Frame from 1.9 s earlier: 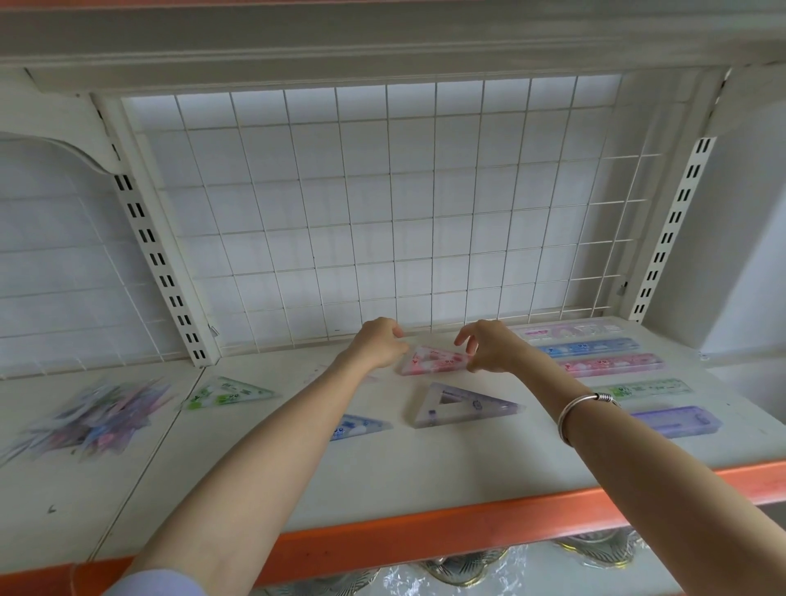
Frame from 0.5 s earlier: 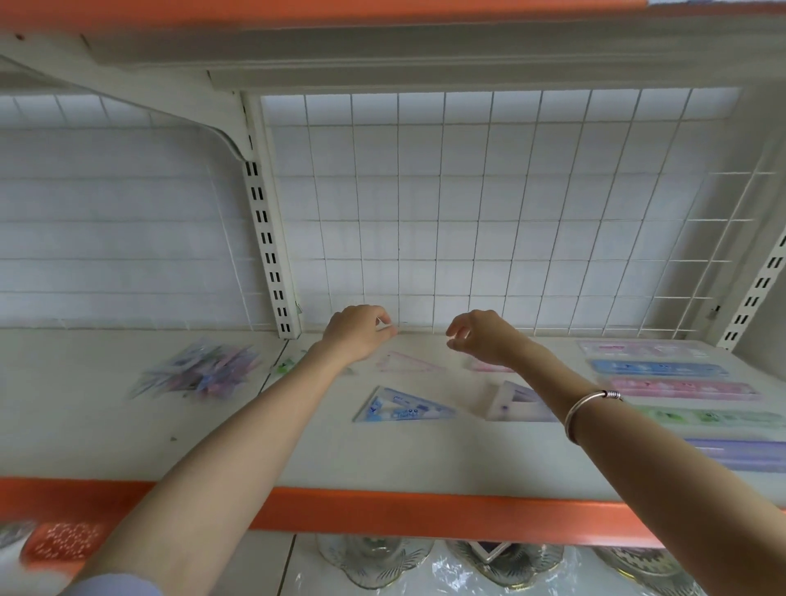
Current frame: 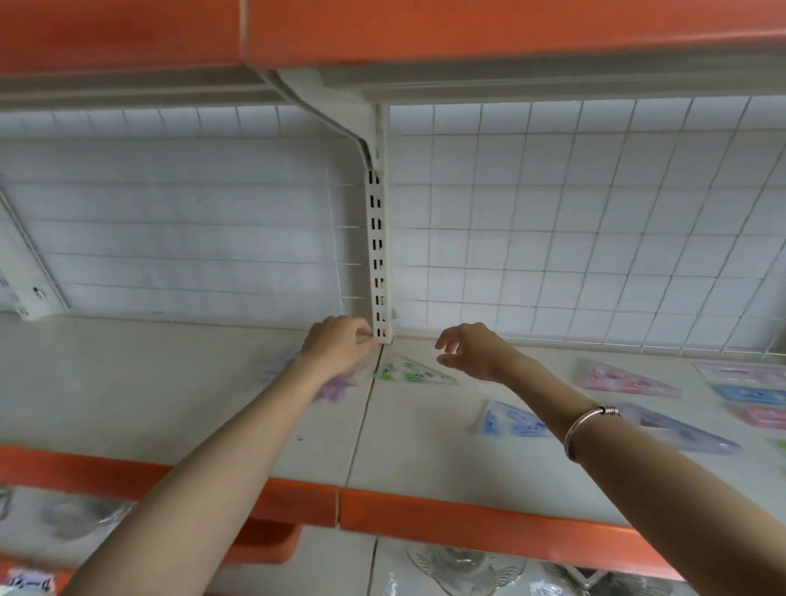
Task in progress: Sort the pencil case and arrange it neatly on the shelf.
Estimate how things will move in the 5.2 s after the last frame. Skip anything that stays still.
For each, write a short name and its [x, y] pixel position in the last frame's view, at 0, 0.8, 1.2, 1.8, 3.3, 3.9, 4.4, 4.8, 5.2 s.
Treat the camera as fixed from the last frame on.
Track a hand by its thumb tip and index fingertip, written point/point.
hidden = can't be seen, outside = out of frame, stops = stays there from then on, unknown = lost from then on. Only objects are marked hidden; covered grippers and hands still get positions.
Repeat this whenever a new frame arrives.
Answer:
pile of colorful plastic set squares: [322, 381] [322, 381] [313, 370] [304, 370] [99, 349] [90, 354] [79, 349] stops
clear purple-edged set square: hidden hidden hidden hidden hidden hidden hidden [143, 326] [179, 324]
left hand: [375, 337]/[369, 334] [290, 374]/[295, 341] [307, 396]/[319, 348] [306, 399]/[316, 351] [130, 382]/[171, 342] [154, 365]/[168, 334] [149, 351]/[160, 339] [169, 319]/[168, 314] [196, 319]/[199, 313]
right hand: [437, 355]/[437, 347] [314, 357]/[325, 340] [302, 378]/[318, 350] [301, 377]/[312, 352] [146, 357]/[171, 341] [181, 353]/[190, 333] [197, 356]/[201, 338] [184, 327]/[186, 331] [202, 335]/[205, 336]

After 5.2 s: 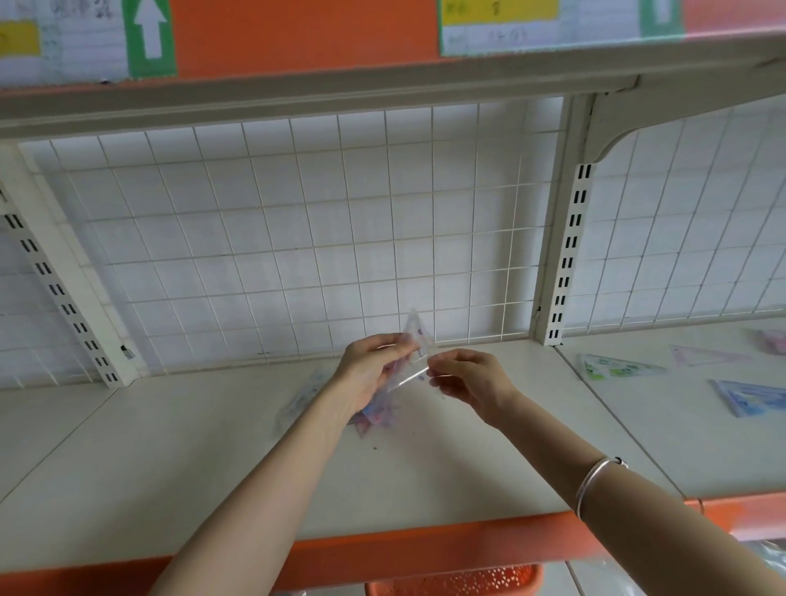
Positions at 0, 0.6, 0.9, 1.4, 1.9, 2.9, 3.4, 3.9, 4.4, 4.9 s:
pile of colorful plastic set squares: [366, 413] [366, 413] [366, 413] [366, 413] [366, 413] [366, 413] [366, 413] [343, 413] [363, 410] [363, 410]
clear purple-edged set square: [409, 356] [472, 352] [482, 361] [479, 366] [487, 369] [494, 383] [503, 382] stops
clear purple-edged set square pair: hidden hidden hidden hidden hidden hidden hidden [372, 381] [385, 382] [389, 383]
left hand: [416, 348]/[412, 341] [441, 345]/[436, 337] [456, 347]/[468, 347] [466, 353]/[469, 349] [467, 355]/[469, 352] [386, 354]/[379, 351] [351, 404]/[340, 382] [346, 406]/[342, 384] [351, 395]/[351, 382] [375, 415]/[381, 386]
right hand: [429, 366]/[431, 366] [501, 343]/[485, 321] [488, 347]/[483, 338] [481, 358]/[478, 350] [493, 365]/[491, 357] [477, 364]/[474, 360] [372, 378]/[391, 384] [395, 377]/[398, 388] [411, 371]/[410, 376] [406, 376]/[411, 384]

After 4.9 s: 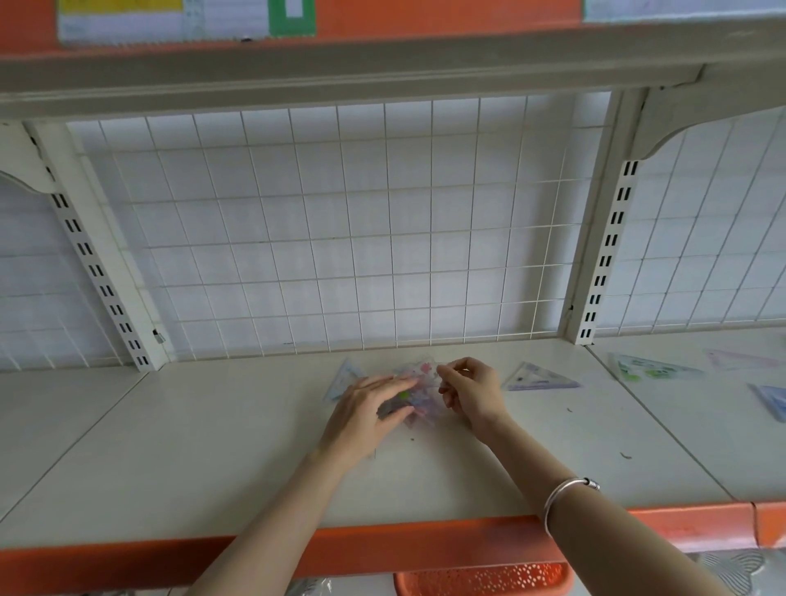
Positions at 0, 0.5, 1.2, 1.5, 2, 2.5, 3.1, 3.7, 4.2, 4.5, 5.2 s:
clear purple-edged set square pair: [424, 375] [451, 342] [436, 341] [435, 340] [436, 345] [440, 339] [430, 320] [428, 328] [431, 342] [449, 348] [538, 372]
left hand: [412, 406]/[416, 378] [392, 389]/[392, 382] [396, 355]/[398, 342] [406, 354]/[409, 356] [410, 362]/[415, 339] [430, 370]/[438, 347] [444, 339]/[441, 327] [429, 343]/[420, 334] [405, 343]/[396, 330] [420, 350]/[420, 337] [462, 353]/[453, 339]
right hand: [440, 369]/[446, 377] [480, 347]/[485, 354] [474, 346]/[486, 353] [465, 350]/[477, 355] [462, 354]/[466, 345] [465, 350]/[474, 341] [453, 348]/[447, 346] [455, 352]/[454, 353] [450, 366]/[450, 348] [455, 368]/[460, 327] [560, 380]/[518, 354]

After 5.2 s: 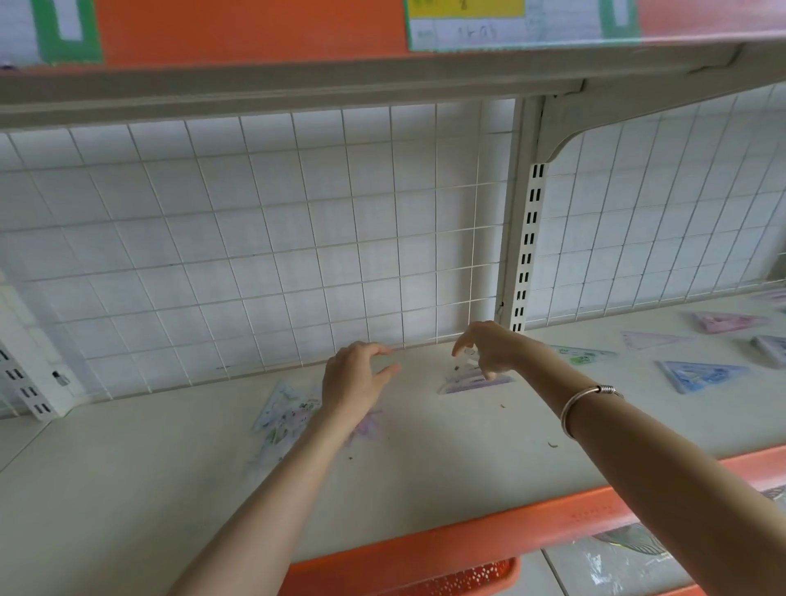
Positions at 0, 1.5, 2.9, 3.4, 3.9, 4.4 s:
green-patterned set square: hidden hidden [319, 416] [312, 410] [302, 402] [302, 387]
bunch of clear lilac set squares: hidden [282, 449] [284, 448] [292, 447] [286, 439] [282, 396]
left hand: [396, 362]/[388, 349] [304, 392]/[298, 379] [286, 447]/[278, 404] [296, 445]/[286, 408] [291, 429]/[291, 406] [287, 404]/[288, 384]
right hand: [492, 378]/[453, 356] [352, 393]/[346, 379] [353, 403]/[347, 404] [321, 412]/[314, 394] [328, 406]/[324, 396] [333, 379]/[342, 362]

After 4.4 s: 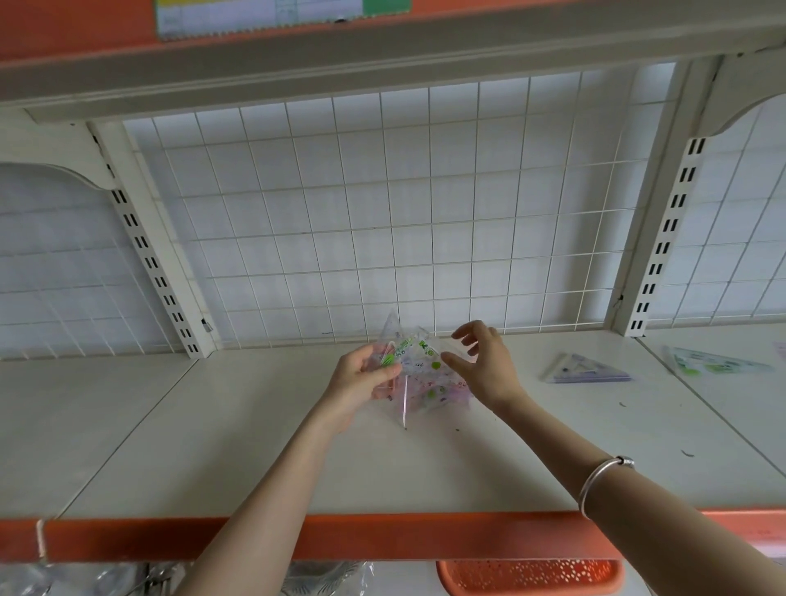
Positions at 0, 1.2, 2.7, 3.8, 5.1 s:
green-patterned set square: [414, 356] [427, 343] [523, 336] [637, 430] [632, 434]
bunch of clear lilac set squares: [393, 362] [404, 359] [436, 346] [528, 357] [531, 350]
left hand: [399, 370]/[399, 353] [411, 360]/[412, 345] [433, 351]/[429, 334] [518, 360]/[518, 344] [516, 365]/[514, 346]
right hand: [444, 353]/[453, 337] [458, 353]/[451, 346] [553, 349]/[556, 341] [669, 424]/[661, 423] [572, 366]/[586, 334]

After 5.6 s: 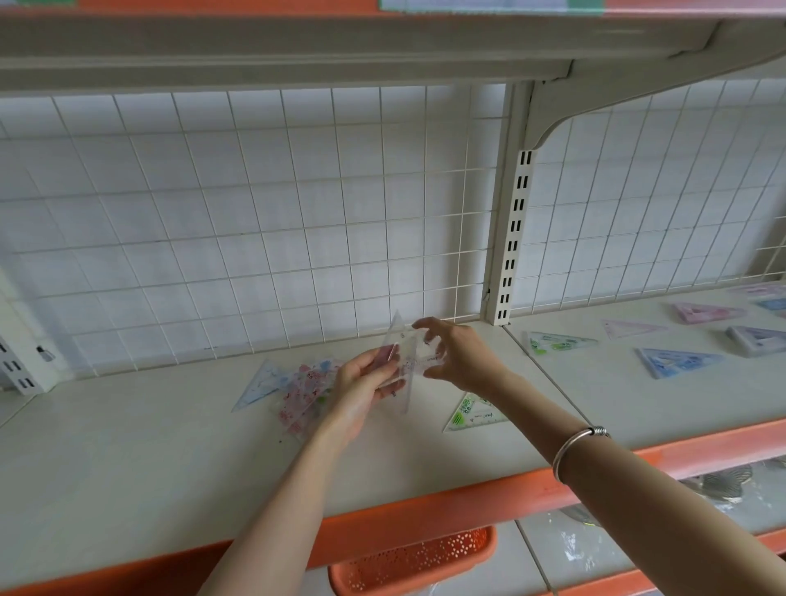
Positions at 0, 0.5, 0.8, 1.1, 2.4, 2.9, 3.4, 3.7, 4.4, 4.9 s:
bunch of clear lilac set squares: [404, 351] [403, 356] [398, 356] [391, 351] [390, 328] [390, 340] [402, 343] [406, 349] [422, 338] [452, 354]
left hand: [395, 365]/[398, 347] [388, 356]/[385, 351] [383, 350]/[381, 341] [377, 347]/[376, 344] [388, 355]/[388, 356] [400, 358]/[394, 357] [376, 348]/[372, 336] [383, 351]/[381, 341] [393, 340]/[390, 336] [388, 341]/[380, 337]
right hand: [424, 372]/[411, 324] [425, 378]/[417, 331] [415, 380]/[410, 332] [403, 383]/[398, 338] [427, 346]/[412, 324] [411, 354]/[404, 334] [406, 367]/[411, 326] [408, 366]/[403, 309] [441, 351]/[416, 323] [465, 361]/[438, 340]

